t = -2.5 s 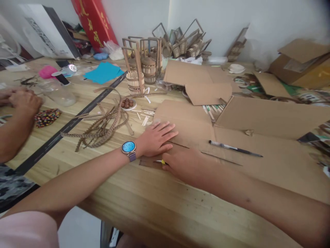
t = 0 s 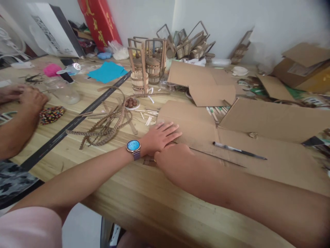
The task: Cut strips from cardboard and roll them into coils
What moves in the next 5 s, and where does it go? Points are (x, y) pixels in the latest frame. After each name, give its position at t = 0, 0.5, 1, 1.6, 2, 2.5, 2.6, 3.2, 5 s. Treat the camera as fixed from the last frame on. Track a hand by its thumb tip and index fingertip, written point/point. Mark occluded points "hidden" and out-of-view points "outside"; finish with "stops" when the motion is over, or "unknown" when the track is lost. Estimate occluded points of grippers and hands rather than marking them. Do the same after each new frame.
yellow and black utility knife: hidden hidden (194, 170) (151, 160) (149, 161) (163, 164) (166, 161) (150, 160) (274, 174)

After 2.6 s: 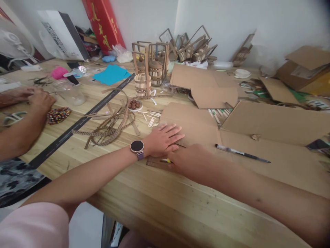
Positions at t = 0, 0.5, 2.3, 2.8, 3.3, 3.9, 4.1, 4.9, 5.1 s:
yellow and black utility knife: (168, 161) (153, 160) (273, 174) stops
large cardboard sheet with flaps: (230, 147) (230, 147) (230, 147) (227, 150) (222, 148) (245, 148) (237, 146) (241, 150) (240, 150)
right hand: (172, 164)/(173, 162) (160, 162)/(163, 162) (298, 191)/(286, 186) outside outside (299, 201)/(312, 203) (260, 189)/(274, 194) (265, 190)/(284, 211) (268, 188)/(281, 204)

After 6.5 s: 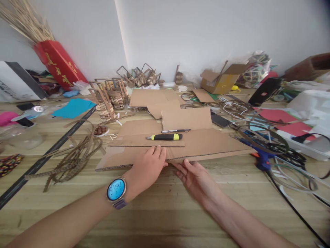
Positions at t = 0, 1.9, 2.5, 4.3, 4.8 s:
yellow and black utility knife: (166, 137) (166, 137) (155, 144) hidden (278, 185)
large cardboard sheet with flaps: (171, 141) (164, 146) stops
left hand: (166, 163)/(164, 150) (149, 175)/(160, 168) (148, 180)/(158, 171) (173, 181)/(174, 167) (191, 187)/(196, 171)

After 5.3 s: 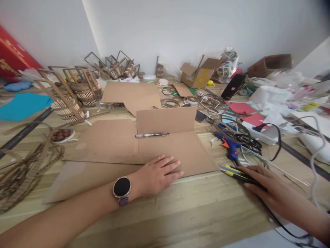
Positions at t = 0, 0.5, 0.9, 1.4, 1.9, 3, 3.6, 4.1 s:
yellow and black utility knife: (241, 176) (239, 178) (239, 176) (235, 178) (237, 180) (225, 181) (224, 177) (219, 181)
left hand: (172, 183)/(182, 174) (170, 179)/(181, 172) (172, 177)/(180, 170) (176, 177)/(182, 170) (198, 164)/(204, 156) (195, 152)/(198, 145) (166, 162)/(170, 150) unknown

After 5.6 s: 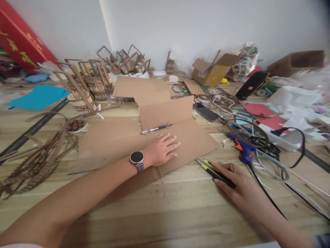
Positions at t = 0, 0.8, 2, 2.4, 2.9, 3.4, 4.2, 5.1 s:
yellow and black utility knife: (216, 174) (210, 176) (209, 177) (205, 176) (206, 173) (203, 174) (195, 176) (192, 185)
left hand: (177, 154)/(179, 144) (177, 154)/(179, 143) (157, 159)/(163, 150) (159, 158)/(164, 149) (162, 155)/(165, 147) (161, 155)/(166, 147) (161, 157)/(164, 146) (155, 159)/(158, 147)
right hand: (217, 178)/(210, 165) (212, 180)/(204, 166) (212, 180)/(202, 166) (206, 179)/(198, 165) (207, 176)/(200, 163) (205, 179)/(196, 165) (197, 180)/(188, 166) (197, 191)/(187, 174)

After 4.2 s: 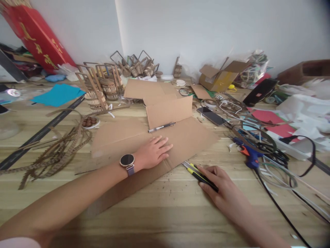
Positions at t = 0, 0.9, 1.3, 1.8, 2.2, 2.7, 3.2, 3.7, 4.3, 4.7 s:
yellow and black utility knife: (200, 176) (198, 184) (201, 181) (202, 182) (202, 182) (200, 186) (196, 191) (200, 188) (197, 188) (195, 177)
left hand: (168, 155)/(171, 146) (162, 157)/(165, 147) (161, 155)/(161, 146) (161, 155)/(161, 147) unknown
right hand: (202, 180)/(194, 166) (203, 190)/(192, 174) (205, 187)/(196, 172) (206, 187)/(198, 172) (206, 188)/(198, 172) (203, 192)/(197, 175) (198, 197)/(191, 178) (202, 195)/(196, 177) (199, 194)/(192, 176) (198, 182)/(189, 168)

